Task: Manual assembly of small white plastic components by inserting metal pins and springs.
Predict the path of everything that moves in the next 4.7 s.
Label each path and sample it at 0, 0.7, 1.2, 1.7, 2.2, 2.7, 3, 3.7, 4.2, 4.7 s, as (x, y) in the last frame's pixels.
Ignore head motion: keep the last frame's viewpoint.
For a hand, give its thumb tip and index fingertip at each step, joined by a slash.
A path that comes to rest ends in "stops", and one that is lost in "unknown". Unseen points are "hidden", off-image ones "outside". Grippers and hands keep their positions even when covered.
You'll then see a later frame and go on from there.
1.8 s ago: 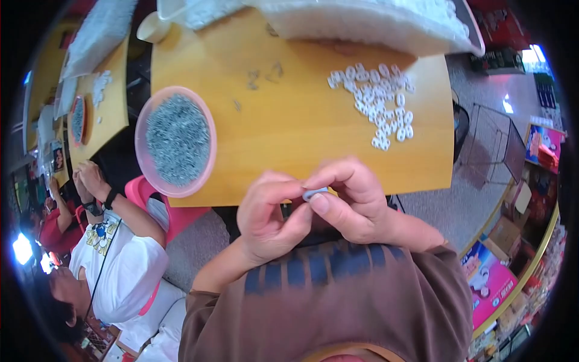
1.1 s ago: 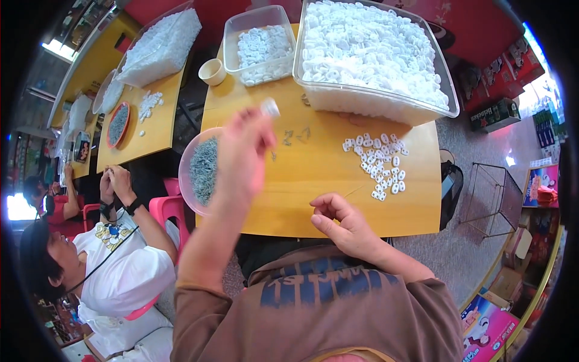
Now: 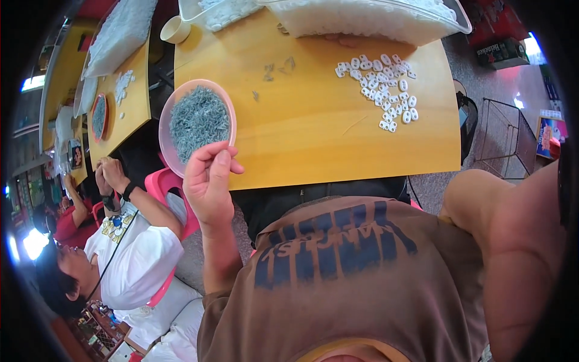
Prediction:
left hand: (222, 155)/(223, 145) (204, 247)/(226, 215) (103, 224)/(136, 180) (97, 265)/(125, 238) (298, 164)/(297, 156) (312, 160)/(314, 139) (314, 161)/(317, 140) (319, 98)/(298, 65) (315, 124)/(291, 88) (304, 92)/(278, 69)
right hand: (534, 233)/(545, 189) (539, 260)/(559, 227) unknown

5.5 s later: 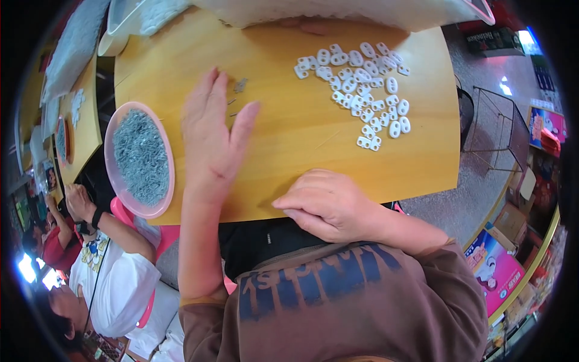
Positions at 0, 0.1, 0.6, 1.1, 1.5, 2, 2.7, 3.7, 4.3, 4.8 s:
white two-hole plastic insert: hidden hidden hidden hidden hidden (343, 132) (297, 120) (246, 177) (220, 183) (222, 194)
small metal spring: (233, 114) (233, 114) (233, 114) (233, 114) (233, 114) (233, 114) (233, 114) hidden (231, 179) (232, 201)
left hand: (252, 105)/(223, 77) (251, 114)/(222, 84) (339, 165)/(359, 147) (340, 158)/(352, 147) (342, 149)/(344, 140) (338, 136)/(335, 128) (297, 127)/(296, 118) (248, 185)/(241, 168) (218, 191)/(207, 175) (218, 205)/(204, 187)
right hand: (293, 208)/(284, 202) (292, 210)/(286, 203) (310, 240)/(306, 239) (311, 240)/(308, 239) (308, 233)/(303, 233) (299, 227)/(295, 222) (294, 219)/(290, 214) (252, 129)/(241, 120) (229, 182)/(216, 141) (238, 202)/(214, 166)

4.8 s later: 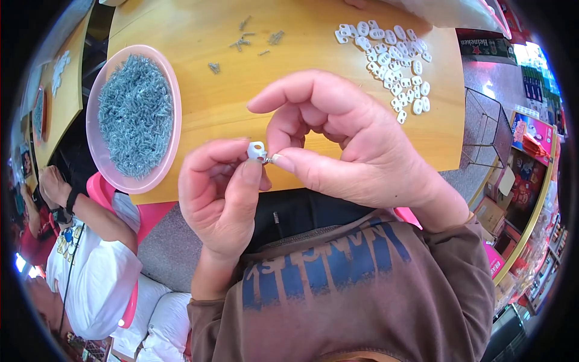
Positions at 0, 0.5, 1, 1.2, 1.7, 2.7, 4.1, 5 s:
white two-hole plastic insert: (257, 150) (255, 161) (263, 166) (266, 164) (249, 151) (257, 149) (294, 149) (309, 155)
small metal spring: (269, 159) (267, 166) (271, 167) (269, 163) (263, 154) (268, 150) (300, 150) (308, 158)
white oval plastic housing: (425, 104) (425, 104) (425, 104) (425, 104) (425, 104) (425, 104) (422, 98) (341, 151)
left hand: (249, 165)/(233, 140) (249, 173)/(231, 150) (257, 174)/(245, 157) (258, 174)/(248, 155) (244, 159)/(233, 137) (255, 159)/(245, 133) (289, 156)/(287, 127) (308, 165)/(298, 139)
right hand: (287, 157)/(260, 109) (290, 159)/(257, 119) (294, 162)/(262, 128) (294, 161)/(263, 127) (282, 164)/(266, 129) (286, 157)/(293, 146) (420, 107)/(423, 96) (361, 140)/(322, 129)

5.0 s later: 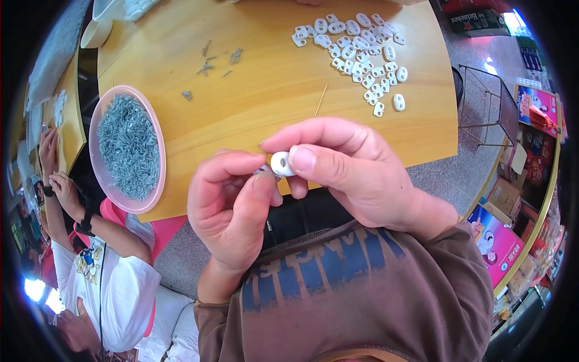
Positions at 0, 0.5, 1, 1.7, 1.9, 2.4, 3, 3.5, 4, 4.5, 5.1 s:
white two-hole plastic insert: (262, 170) (260, 171) (261, 169) (269, 165) (271, 168) (260, 155) (262, 159) (268, 174) stops
small metal spring: (271, 170) (274, 175) (274, 172) (281, 164) (278, 160) (271, 152) (273, 157) (282, 175) (285, 176) (284, 171) (282, 170)
white oval plastic housing: (283, 164) (294, 157) (307, 165) (315, 163) (316, 161) (318, 152) (321, 143) (309, 150) (301, 163) (298, 165) (297, 167)
left hand: (263, 179)/(248, 157) (257, 179)/(245, 158) (257, 178)/(250, 153) (269, 179)/(256, 147) (274, 181)/(262, 150) (260, 168)/(252, 136) (259, 172)/(253, 139) (269, 185)/(259, 154) (274, 183)/(264, 159) (274, 178)/(264, 158) (277, 177)/(264, 160)
right hand: (303, 149)/(268, 144) (316, 149)/(278, 139) (318, 150)/(297, 158) (292, 173)/(283, 161) (290, 171)/(284, 160) (320, 127)/(292, 134) (330, 148)/(290, 125) (322, 156)/(293, 127) (314, 169)/(285, 141) (311, 173)/(280, 147) (308, 175)/(282, 149)

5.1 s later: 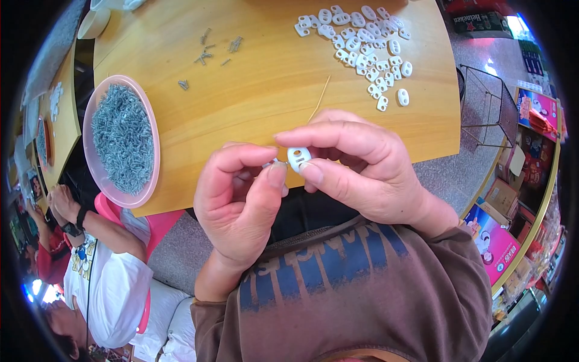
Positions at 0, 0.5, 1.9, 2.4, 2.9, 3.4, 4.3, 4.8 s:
white two-hole plastic insert: (271, 164) (274, 164) (282, 168) (289, 174) (298, 180) (297, 180) (297, 184) (298, 184)
white oval plastic housing: (299, 159) (294, 159) (293, 156) (296, 160) (297, 166) (298, 165) (297, 171) (300, 173)
left hand: (277, 170)/(264, 152) (277, 174)/(266, 150) (291, 181)/(272, 143) (290, 191)/(267, 144) (297, 194)/(264, 136) (296, 196)/(261, 143) (287, 194)/(266, 156) (287, 201)/(276, 157)
right hand: (310, 169)/(283, 140) (305, 169)/(280, 141) (310, 167)/(291, 140) (317, 169)/(292, 146) (318, 170)/(289, 154) (316, 185)/(286, 151) (311, 197)/(283, 155) (312, 191)/(286, 152)

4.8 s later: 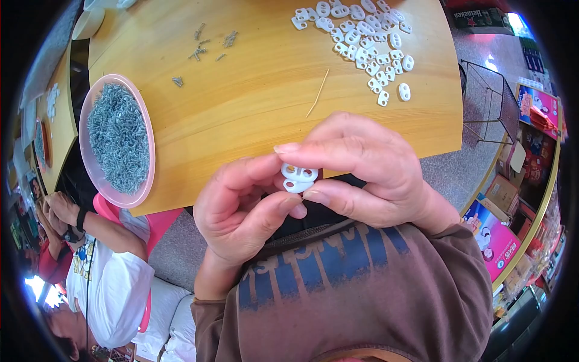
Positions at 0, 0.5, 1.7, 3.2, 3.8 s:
white two-hole plastic insert: (297, 185) (296, 182) (293, 180) (237, 81) (237, 81)
white oval plastic housing: (299, 172) (299, 169) (307, 155) (383, 101) (399, 85)
wooden toothpick: (318, 92) (318, 92) (318, 92) (318, 92) (335, 94)
left hand: (286, 201)/(274, 155) (289, 197)/(266, 177) (283, 189)/(264, 179) (301, 109)/(295, 109) (304, 114)/(298, 106)
right hand: (312, 191)/(284, 150) (312, 191)/(290, 155) (327, 170)/(299, 143) (410, 99)/(374, 88) (423, 88)/(393, 73)

